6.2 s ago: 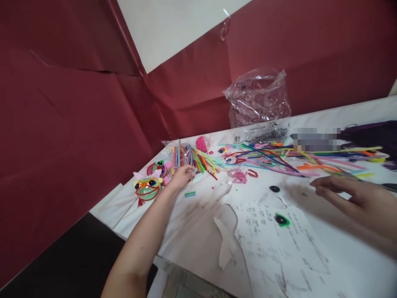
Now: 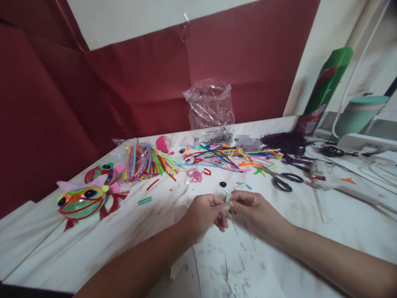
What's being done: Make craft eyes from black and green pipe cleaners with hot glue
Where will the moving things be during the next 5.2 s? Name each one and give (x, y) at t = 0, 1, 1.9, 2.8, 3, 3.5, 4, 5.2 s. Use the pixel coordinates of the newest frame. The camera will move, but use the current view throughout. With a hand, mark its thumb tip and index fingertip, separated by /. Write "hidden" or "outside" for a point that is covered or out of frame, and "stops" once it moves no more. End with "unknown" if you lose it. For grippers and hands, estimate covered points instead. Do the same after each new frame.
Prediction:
short light green pipe cleaner piece: (228, 199) (228, 210) (229, 203) (229, 208) (228, 204) (226, 203) (228, 205) (229, 206)
left hand: (232, 206)/(226, 211) (225, 213)/(224, 218) (226, 202)/(223, 208) (230, 206)/(226, 212) (225, 198)/(225, 211) (224, 197)/(217, 210) (229, 203)/(224, 211) (233, 216)/(231, 227)
right hand: (227, 203)/(230, 211) (232, 212)/(236, 221) (230, 208)/(230, 216) (235, 210)/(234, 219) (232, 207)/(232, 218) (232, 206)/(232, 216) (229, 207)/(228, 218) (230, 204)/(237, 216)

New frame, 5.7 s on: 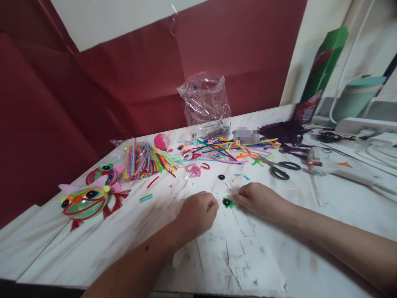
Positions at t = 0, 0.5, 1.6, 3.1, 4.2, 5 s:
short light green pipe cleaner piece: (234, 199) (232, 201) (231, 200) (231, 204) (232, 200) (223, 202)
left hand: (215, 205)/(217, 212) (221, 221)/(221, 214) (223, 220)/(221, 215) (225, 215)/(228, 207) (223, 211)/(228, 210) (219, 213)/(214, 219)
right hand: (237, 196)/(247, 206) (242, 202)/(232, 206) (239, 202)/(229, 202) (239, 201)/(230, 206) (237, 196)/(237, 201) (226, 200)/(231, 210)

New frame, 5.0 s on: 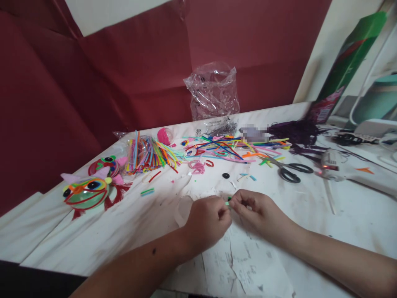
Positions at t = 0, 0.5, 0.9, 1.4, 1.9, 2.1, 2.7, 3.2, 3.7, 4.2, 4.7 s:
short light green pipe cleaner piece: (228, 202) (233, 200) (233, 199) (240, 194) (237, 199) stops
left hand: (222, 213)/(217, 219) (229, 207)/(230, 214) (230, 204)/(232, 213) (222, 207)/(223, 217) (224, 211)/(226, 219) (225, 212)/(226, 218) (231, 218)/(233, 213) (230, 219)/(233, 214) (221, 203)/(222, 207) (218, 199)/(221, 201) (217, 198)/(221, 201)
right hand: (232, 201)/(236, 211) (233, 194)/(241, 206) (232, 194)/(240, 206) (246, 195)/(246, 201) (243, 199)/(233, 200) (245, 200)/(235, 201) (243, 199)/(233, 201) (243, 200)/(233, 202) (241, 197)/(231, 194) (245, 188)/(240, 190) (276, 159)/(279, 159)

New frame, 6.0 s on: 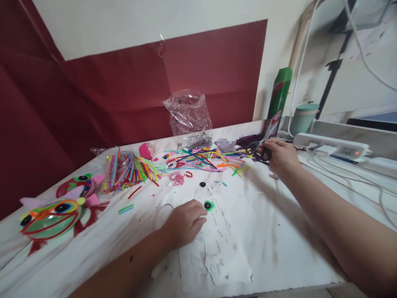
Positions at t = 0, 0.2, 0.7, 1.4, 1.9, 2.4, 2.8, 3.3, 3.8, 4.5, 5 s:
black-handled scissors: (257, 152) (260, 149) (249, 166) (251, 172) stops
short light green pipe cleaner piece: (213, 206) (213, 206) (213, 206) (212, 207) (207, 207) (203, 208) (203, 206) (203, 206) (200, 202) (216, 188) (218, 185)
left hand: (203, 220)/(209, 219) (202, 219)/(208, 219) (200, 217)/(205, 219) (204, 218)/(210, 212) (204, 212)/(205, 213) (199, 208)/(200, 214) (196, 204)/(200, 212) (198, 206)/(200, 214) (201, 212)/(200, 218) (198, 209)/(198, 218) (175, 184)/(178, 187)
right hand: (263, 143)/(268, 142) (263, 144)/(265, 144) (251, 160)/(252, 159) (214, 199)/(211, 204) (209, 205)/(207, 205) (206, 208)/(208, 215) (203, 208)/(210, 213) (204, 203)/(209, 209) (202, 204)/(208, 211) (216, 188)/(224, 196) (220, 187)/(219, 191)

